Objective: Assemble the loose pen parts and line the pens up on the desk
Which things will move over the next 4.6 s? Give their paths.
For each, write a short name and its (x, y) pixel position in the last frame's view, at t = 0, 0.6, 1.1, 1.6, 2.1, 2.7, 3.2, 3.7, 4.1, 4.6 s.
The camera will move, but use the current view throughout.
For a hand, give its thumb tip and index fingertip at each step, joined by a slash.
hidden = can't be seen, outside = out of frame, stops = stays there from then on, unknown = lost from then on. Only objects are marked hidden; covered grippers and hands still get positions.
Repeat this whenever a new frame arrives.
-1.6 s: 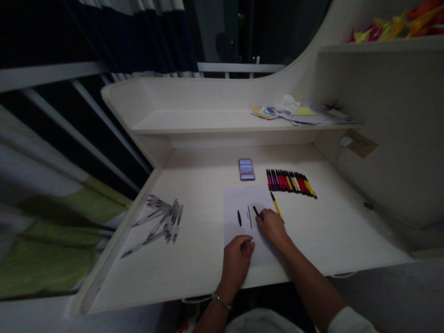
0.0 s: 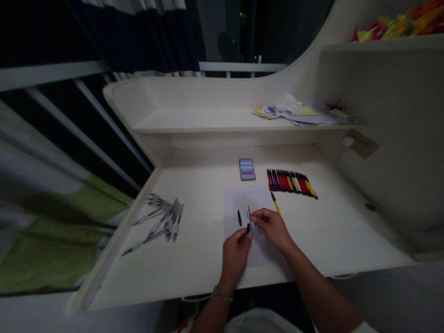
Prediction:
thin ink refill: (249, 214) (249, 214) (249, 214) (249, 218) (251, 209) (258, 208) (251, 216) stops
small pen spring: (246, 215) (246, 215) hidden hidden hidden hidden hidden hidden (249, 215) (253, 205)
right hand: (252, 219)/(250, 219) (253, 225)/(249, 224) (248, 214)/(249, 214) (250, 210)/(250, 212) (252, 208)/(254, 210) (256, 199)/(255, 198) (251, 211)/(251, 212) (252, 220)/(252, 221) (251, 215)/(252, 216) (255, 203)/(252, 203)

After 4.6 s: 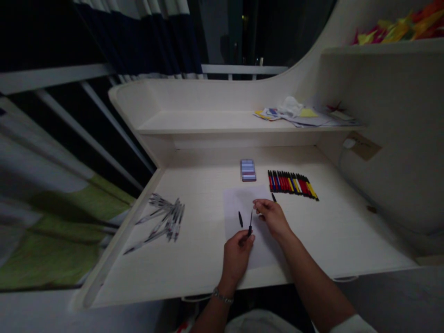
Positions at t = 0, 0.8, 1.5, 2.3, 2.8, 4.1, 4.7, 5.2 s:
black pen barrel: (246, 237) (246, 239) (240, 239) (243, 239) (245, 238) (253, 250) stops
black pen tip section: (241, 219) (241, 219) (241, 218) (252, 202) (250, 221) (253, 225) (254, 223) (255, 229)
thin ink refill: (251, 218) (251, 220) (243, 224) (248, 221) hidden hidden hidden hidden
left hand: (254, 237)/(254, 233) (255, 239)/(255, 234) (249, 239)/(249, 236) (252, 239)/(252, 234) (253, 238)/(254, 235) (261, 240)/(257, 242) (261, 240)/(260, 241) (262, 240)/(260, 244)
right hand: (256, 204)/(253, 203) (253, 206)/(252, 206) (240, 218)/(244, 217) (251, 202)/(252, 194) (250, 215)/(249, 209) (252, 217)/(253, 220) (254, 216)/(250, 220) (253, 219)/(251, 223)

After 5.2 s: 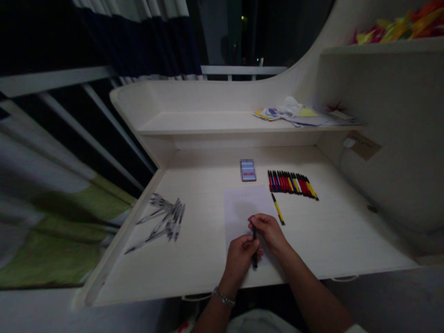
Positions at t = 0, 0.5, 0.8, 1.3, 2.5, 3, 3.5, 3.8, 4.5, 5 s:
black pen barrel: (255, 252) (254, 251) (248, 233) (266, 218) (276, 207) (267, 198) (259, 200) (259, 200) (272, 209) (273, 212)
black pen tip section: (254, 228) (255, 228) (233, 216) (248, 232) (266, 214) (250, 198) (246, 200) (246, 201) (260, 225) (256, 229)
left hand: (261, 240)/(260, 244) (261, 241)/(260, 246) (249, 227)/(249, 227) (258, 237)/(256, 230) (248, 231)/(251, 226) (246, 223)/(248, 214) (246, 223)/(247, 212) (246, 223)/(247, 212) (245, 225)/(246, 215) (259, 233)/(259, 229)
right hand: (252, 219)/(250, 223) (251, 218)/(252, 224) (258, 222)/(255, 222) (278, 205)/(274, 209) (283, 191)/(275, 201) (252, 194)/(253, 198) (246, 199)/(245, 201) (246, 200)/(245, 202) (282, 196)/(269, 205) (283, 201)/(276, 211)

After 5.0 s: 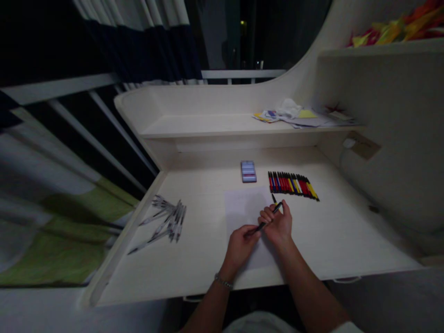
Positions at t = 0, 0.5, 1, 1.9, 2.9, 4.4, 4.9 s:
black pen barrel: (273, 213) (270, 234) (287, 211) (280, 206) (283, 214) stops
black pen tip section: (257, 230) (255, 221) (281, 200) (278, 197) stops
clear pen barrel: hidden hidden hidden hidden (149, 228) (252, 234) (252, 234)
left hand: (260, 234)/(259, 230) (261, 219)/(257, 215) (262, 237)/(265, 229) (258, 239)/(263, 233) (158, 219)/(159, 215) (241, 229)/(243, 234) (241, 231)/(244, 234)
right hand: (282, 201)/(276, 212) (275, 242)/(271, 238) (289, 215)/(287, 214) (273, 215)/(270, 211) (256, 228)/(254, 222) (257, 226)/(253, 220) (246, 214)/(254, 213)

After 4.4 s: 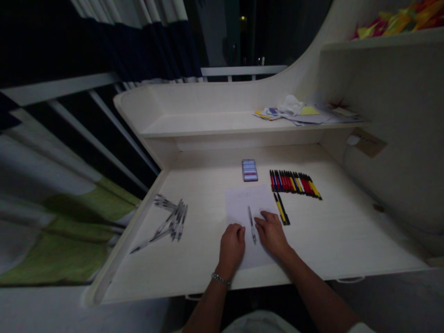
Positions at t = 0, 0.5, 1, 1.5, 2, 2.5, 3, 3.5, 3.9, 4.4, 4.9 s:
clear pen barrel: (253, 233) (254, 233) (250, 230) (251, 238) (253, 241) (252, 245) (252, 246) (251, 251) (243, 254) (241, 251) (243, 254)
clear gray pen tip section: (249, 213) (250, 214) (249, 212) (252, 220) (252, 218) (252, 224) (255, 225) (253, 204) (245, 206) (240, 215) (240, 215)
black ink refill: hidden hidden hidden hidden hidden hidden hidden (252, 225) (242, 229) stops
left hand: (242, 229)/(245, 233) (243, 230)/(246, 234) (252, 226)/(254, 227) (256, 229)/(255, 236) (256, 231)/(256, 235) (256, 232)/(255, 228) (256, 234)/(254, 229) (256, 239)/(255, 233) (247, 241)/(246, 236) (245, 237)/(244, 232) (248, 240)/(247, 235)
right hand: (259, 225)/(254, 219) (247, 213)/(256, 212) (249, 210)/(247, 215) (251, 207)/(248, 213) (251, 210)/(247, 213) (249, 212)/(248, 216) (249, 214)/(249, 215) (251, 202)/(250, 203) (239, 207)/(242, 206) (240, 210)/(241, 219) (244, 211)/(245, 214)

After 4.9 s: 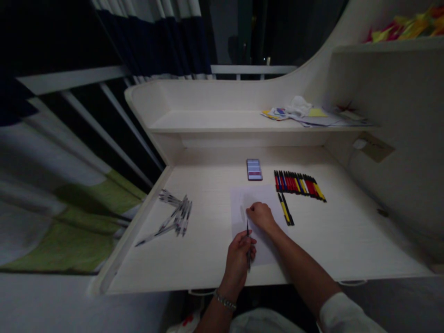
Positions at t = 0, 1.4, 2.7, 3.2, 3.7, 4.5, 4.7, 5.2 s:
clear pen barrel: (248, 251) (253, 244) (259, 244) (257, 243) (258, 231) (254, 230) (254, 226) (269, 217)
black ink refill: (248, 227) (254, 212) stops
small black pen clicker: hidden hidden (259, 223) (257, 211) stops
left hand: (253, 237)/(251, 233) (256, 229)/(253, 229) (263, 231)/(260, 230) (260, 229)/(257, 229) (266, 230)/(262, 229) (260, 226)/(257, 226) (260, 224)/(257, 222) (262, 230)/(260, 228)
right hand: (248, 210)/(249, 212) (256, 215)/(254, 221) (260, 220)/(257, 220) (258, 210)/(255, 211) (261, 226)/(260, 230) (264, 210)/(262, 211) (263, 228)/(261, 228) (266, 214)/(266, 214)

